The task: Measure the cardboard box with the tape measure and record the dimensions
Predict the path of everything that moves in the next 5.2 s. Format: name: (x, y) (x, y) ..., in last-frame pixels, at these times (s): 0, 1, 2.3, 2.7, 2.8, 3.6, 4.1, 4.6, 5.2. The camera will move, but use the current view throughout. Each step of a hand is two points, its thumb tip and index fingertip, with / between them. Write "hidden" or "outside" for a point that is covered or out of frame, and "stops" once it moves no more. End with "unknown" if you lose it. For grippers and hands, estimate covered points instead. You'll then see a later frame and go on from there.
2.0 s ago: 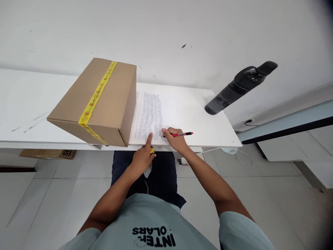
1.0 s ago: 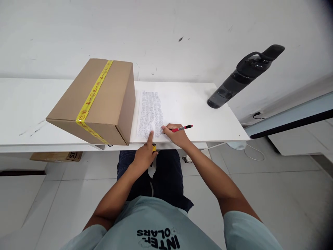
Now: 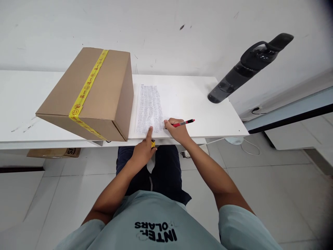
yellow tape measure: (153, 144) (153, 144) (142, 160) (146, 148) (140, 143) (114, 183) (62, 186) (148, 107) (129, 107)
red and black pen: (180, 124) (180, 124) (168, 115) stops
left hand: (155, 149)/(149, 127) (154, 149)/(149, 128) (128, 170)/(133, 150) (130, 158)/(132, 146) (123, 151)/(125, 140) (95, 201)/(90, 195) outside outside (38, 126)/(40, 106)
right hand: (162, 120)/(168, 130) (163, 120)/(170, 130) (144, 179)/(152, 151) (147, 145)/(150, 127) (146, 167)/(142, 127) (127, 186)/(119, 180) (34, 224)/(79, 169) (142, 114)/(155, 86) (124, 119)/(132, 91)

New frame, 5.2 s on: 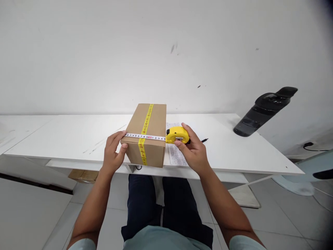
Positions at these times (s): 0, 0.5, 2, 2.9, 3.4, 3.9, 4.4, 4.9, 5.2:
cardboard box with yellow tape: (145, 135) (145, 135) (135, 137) (143, 137) stops
yellow tape measure: (177, 135) (177, 135) (202, 166) (168, 176) (190, 156) (198, 135) (189, 134) stops
left hand: (123, 144)/(125, 133) (127, 145)/(125, 135) (122, 155)/(119, 145) (152, 192)/(157, 188) (103, 156)/(104, 153) (96, 139)/(96, 135) (107, 138)/(105, 131) (107, 138)/(104, 131) (104, 134)/(104, 131)
right hand: (175, 143)/(179, 125) (176, 141)/(179, 125) (205, 166)/(201, 162) (168, 188)/(168, 165) (190, 164)/(200, 144) (198, 140)/(207, 127) (189, 139)/(196, 126) stops

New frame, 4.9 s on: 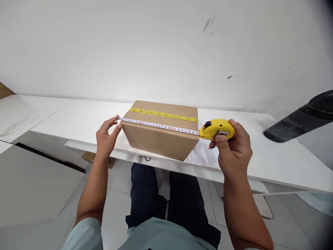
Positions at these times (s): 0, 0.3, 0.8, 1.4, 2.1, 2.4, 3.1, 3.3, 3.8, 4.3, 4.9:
cardboard box with yellow tape: (161, 129) (161, 129) (161, 129) (161, 129) (161, 129) (161, 129) (161, 129) (161, 129) (153, 128) (156, 130) (164, 129)
yellow tape measure: (217, 131) (218, 130) (217, 130) (217, 129) (219, 129) (208, 158) (199, 162) (229, 112) (184, 104) (190, 130) (228, 114)
left hand: (121, 125)/(117, 116) (118, 120)/(117, 117) (119, 120)/(121, 116) (125, 126)/(124, 116) (121, 123)/(119, 120) (146, 156)/(147, 155) (168, 178)/(161, 165) (150, 156)/(135, 146) (167, 151)/(144, 134) (151, 137)/(147, 113) (170, 138)/(164, 115)
right hand: (215, 136)/(229, 122) (215, 136)/(230, 122) (215, 136)/(229, 121) (215, 136)/(228, 120) (217, 135)/(228, 120) (210, 167)/(223, 150) (202, 166)/(214, 140) (234, 111)/(222, 104) (185, 101)/(184, 107) (188, 130)/(190, 128) (222, 120)/(236, 109)

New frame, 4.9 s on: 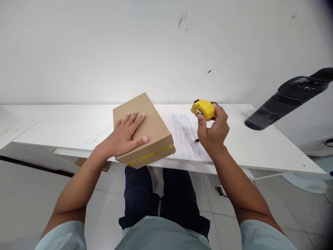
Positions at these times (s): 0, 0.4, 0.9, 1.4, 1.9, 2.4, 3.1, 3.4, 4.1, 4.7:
cardboard box with yellow tape: (143, 131) (152, 131) (144, 129) (144, 129) (144, 129) (144, 129) (144, 128) (145, 127) (144, 117) (144, 117)
yellow tape measure: (203, 110) (186, 125) (175, 143) (189, 128) (190, 129) (194, 151) (149, 108) (146, 103) stops
red and black pen: (200, 140) (200, 140) (200, 140) (200, 140) (200, 140) (200, 140) (200, 140) (200, 140) (232, 132) (214, 143)
left hand: (149, 139)/(144, 116) (158, 138)/(154, 113) (134, 154)/(140, 152) (120, 146)/(125, 138) (128, 151)/(129, 137) (139, 160)/(144, 160) (165, 155)/(156, 142) (160, 150)/(152, 140) (195, 159)/(191, 147) (182, 154)/(188, 145)
right hand: (198, 116)/(210, 105) (190, 128)/(194, 119) (180, 150)/(179, 130) (193, 131)/(192, 117) (193, 132)/(192, 118) (197, 157)/(197, 139) (147, 96)/(148, 104) (145, 94)/(146, 94) (210, 131)/(202, 132) (195, 138)/(204, 148)

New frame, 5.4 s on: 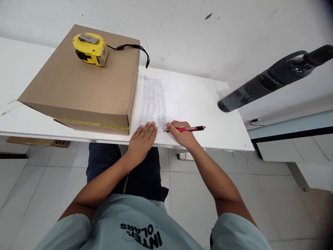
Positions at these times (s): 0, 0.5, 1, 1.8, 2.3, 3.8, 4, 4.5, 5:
yellow tape measure: (91, 49) (91, 49) (91, 49) (91, 49) (91, 49) (139, 181) (189, 114) (145, 108) (146, 107)
left hand: (150, 138)/(157, 128) (150, 139)/(158, 128) (150, 140)/(158, 128) (150, 140)/(157, 128) (153, 151)/(159, 133) (38, 176)/(36, 184) outside (15, 115)/(12, 92) (26, 115)/(19, 92)
right hand: (165, 124)/(173, 135) (167, 123)/(171, 135) (167, 123)/(174, 136) (169, 123)/(175, 134) (170, 122)/(170, 132) (124, 194)/(150, 159) (172, 126)/(197, 105) (131, 115)/(155, 89) (131, 115)/(152, 91)

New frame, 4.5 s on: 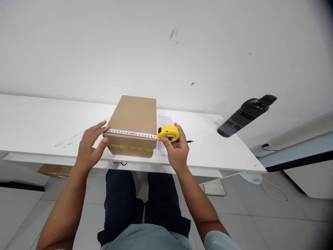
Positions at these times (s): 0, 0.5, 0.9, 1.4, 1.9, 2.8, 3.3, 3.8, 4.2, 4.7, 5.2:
cardboard box with yellow tape: (133, 126) (133, 126) (133, 126) (133, 126) (131, 127) (138, 132) stops
yellow tape measure: (168, 133) (169, 132) (173, 135) (179, 173) (181, 158) (178, 164) (181, 174) (190, 136) (188, 136) (205, 162) (174, 175)
left hand: (105, 138)/(108, 127) (107, 138)/(108, 127) (102, 142)/(104, 136) (166, 181)/(167, 173) (154, 142)/(155, 135) (130, 174)/(112, 152) (115, 169)/(119, 170) (92, 141)/(95, 132) (101, 143)/(99, 133) (102, 161)/(108, 159) (149, 180)/(151, 178)
right hand: (163, 136)/(173, 122) (163, 136)/(172, 124) (169, 140)/(179, 131) (176, 178)/(181, 167) (176, 156)/(186, 158) (172, 167)/(189, 155) (174, 185)/(190, 164) (185, 139)/(193, 129) (183, 139)/(191, 129) (200, 164)/(203, 156) (172, 178)/(176, 164)

